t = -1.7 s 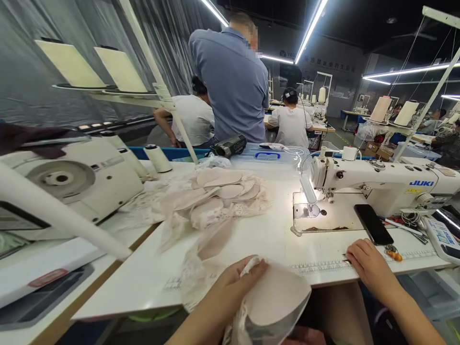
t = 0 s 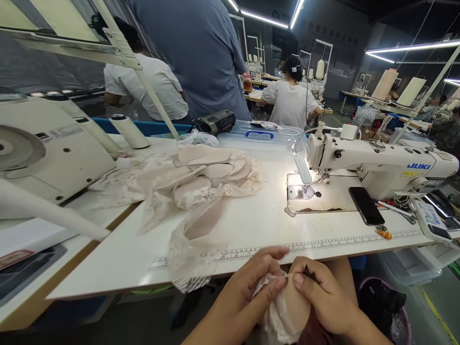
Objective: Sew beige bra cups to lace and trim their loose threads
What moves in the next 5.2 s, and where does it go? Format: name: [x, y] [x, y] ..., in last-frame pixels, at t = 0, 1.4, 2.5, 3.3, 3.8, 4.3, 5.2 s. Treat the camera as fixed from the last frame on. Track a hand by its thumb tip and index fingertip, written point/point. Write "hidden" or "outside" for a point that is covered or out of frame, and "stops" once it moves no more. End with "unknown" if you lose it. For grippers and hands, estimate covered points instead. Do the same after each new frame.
beige bra cup with lace: [286, 309] [267, 301] [272, 298] [274, 300] [282, 288] [284, 295] [281, 299]
metal thread snips: [310, 275] [288, 274] [296, 271] [306, 281] [318, 255] [308, 263] [307, 272]
right hand: [292, 275]/[297, 293] [295, 282]/[283, 271] [297, 277]/[290, 271] [289, 283]/[294, 286] [299, 257]/[292, 270] [291, 265]/[295, 275] [296, 273]/[294, 276]

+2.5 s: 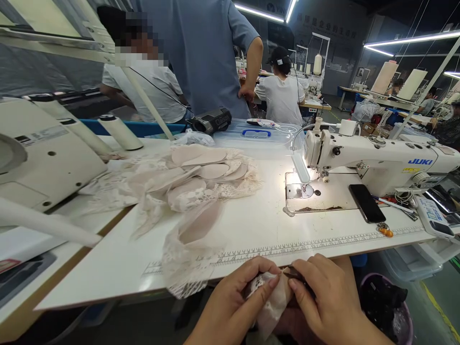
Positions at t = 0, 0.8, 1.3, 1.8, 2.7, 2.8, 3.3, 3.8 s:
beige bra cup with lace: [272, 302] [273, 304] [281, 292] [284, 298] [281, 303] [280, 303] [281, 300] [280, 299]
metal thread snips: [295, 274] [306, 284] [317, 257] [307, 265] [306, 275] [306, 274] [317, 259] [318, 257]
right hand: [297, 279]/[290, 273] [288, 286]/[294, 288] [298, 259]/[292, 272] [291, 266]/[295, 277] [296, 275]/[294, 278] [299, 276]/[297, 280] [302, 265]/[300, 271] [301, 263]/[301, 270]

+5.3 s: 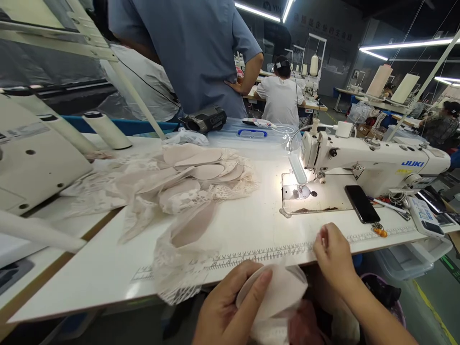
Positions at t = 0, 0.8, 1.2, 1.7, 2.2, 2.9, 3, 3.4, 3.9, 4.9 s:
beige bra cup with lace: [277, 299] [267, 303] [274, 298] [276, 293] [288, 298] [281, 305] [280, 299] [276, 305] [274, 303] [284, 296]
metal thread snips: [323, 243] [318, 259] [314, 269] [328, 253] [307, 283] [314, 276] [310, 271] [296, 274] [289, 277] [322, 259]
left hand: [271, 269]/[271, 283] [276, 269]/[273, 289] [269, 257]/[265, 276] [265, 268]/[270, 274] [282, 280]/[282, 262] [289, 279]/[278, 289] [288, 276]/[280, 284] [286, 275]/[281, 278] [288, 275]/[281, 288] [273, 277]/[283, 265]
right hand: [316, 246]/[315, 254] [297, 265]/[291, 271] [295, 275]/[288, 253] [308, 256]/[307, 262] [284, 288]/[288, 300] [296, 279]/[298, 283] [303, 273]/[297, 257] [301, 282]/[292, 271] [297, 285]/[284, 277] [301, 261]/[299, 271]

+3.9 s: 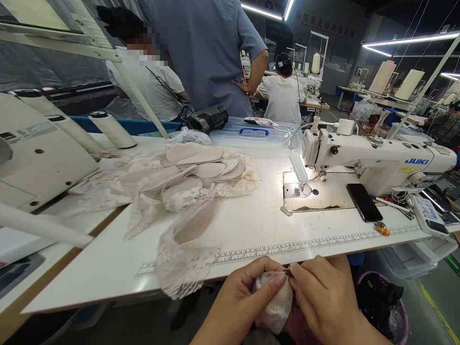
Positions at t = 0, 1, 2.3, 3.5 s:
beige bra cup with lace: [275, 299] [285, 292] [281, 282] hidden
metal thread snips: [290, 274] [323, 257] hidden [285, 271]
left hand: [289, 272]/[282, 285] [274, 274]/[283, 262] [272, 270]/[275, 284] unknown
right hand: [298, 282]/[284, 274] [301, 258]/[299, 268] [285, 308]/[271, 317] [295, 279]/[282, 265]

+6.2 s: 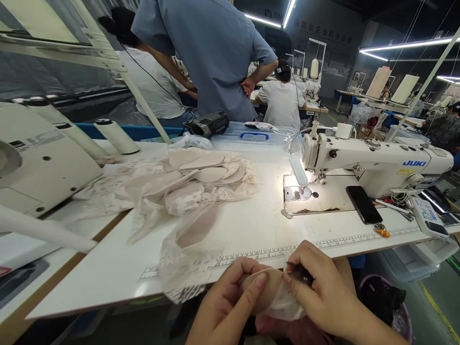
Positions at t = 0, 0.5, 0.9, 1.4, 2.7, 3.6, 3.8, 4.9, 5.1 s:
beige bra cup with lace: [276, 293] [281, 301] [285, 315] [276, 325] [275, 313] [276, 310] [273, 300] [287, 288] [269, 292]
metal thread snips: [302, 275] [311, 259] [316, 271] [323, 305] [314, 270] [299, 317] [295, 331] [314, 255] [313, 266]
right hand: [286, 278]/[292, 283] [299, 264]/[297, 276] [304, 282]/[303, 292] [312, 317]/[317, 320] [303, 271]/[301, 273] [290, 323]/[283, 275] [288, 320]/[269, 308] [295, 258]/[279, 269] [298, 261]/[296, 254]

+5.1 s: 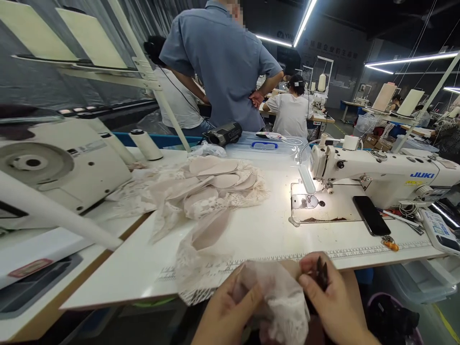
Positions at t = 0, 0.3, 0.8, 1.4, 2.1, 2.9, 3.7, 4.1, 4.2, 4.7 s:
beige bra cup with lace: [277, 299] [276, 290] [283, 295] [276, 290] [279, 291] [278, 291] [279, 297] [280, 296] [279, 298] [279, 313]
metal thread snips: [321, 274] [335, 218] stops
left hand: [273, 271]/[273, 273] [285, 278]/[277, 272] [290, 275]/[284, 262] [289, 281]/[281, 272] [291, 278]/[283, 268] [296, 281]/[286, 275] [295, 282]/[286, 267] [296, 283]/[288, 277] [296, 282]/[288, 284] [294, 276]/[285, 294]
right hand: [305, 269]/[303, 262] [306, 280]/[310, 247] [306, 256]/[302, 261] [296, 284]/[301, 256] [300, 290]/[303, 271] [300, 280]/[297, 291] [306, 264]/[308, 278] [301, 282]/[300, 298] [302, 281]/[298, 298] [298, 299]/[298, 310]

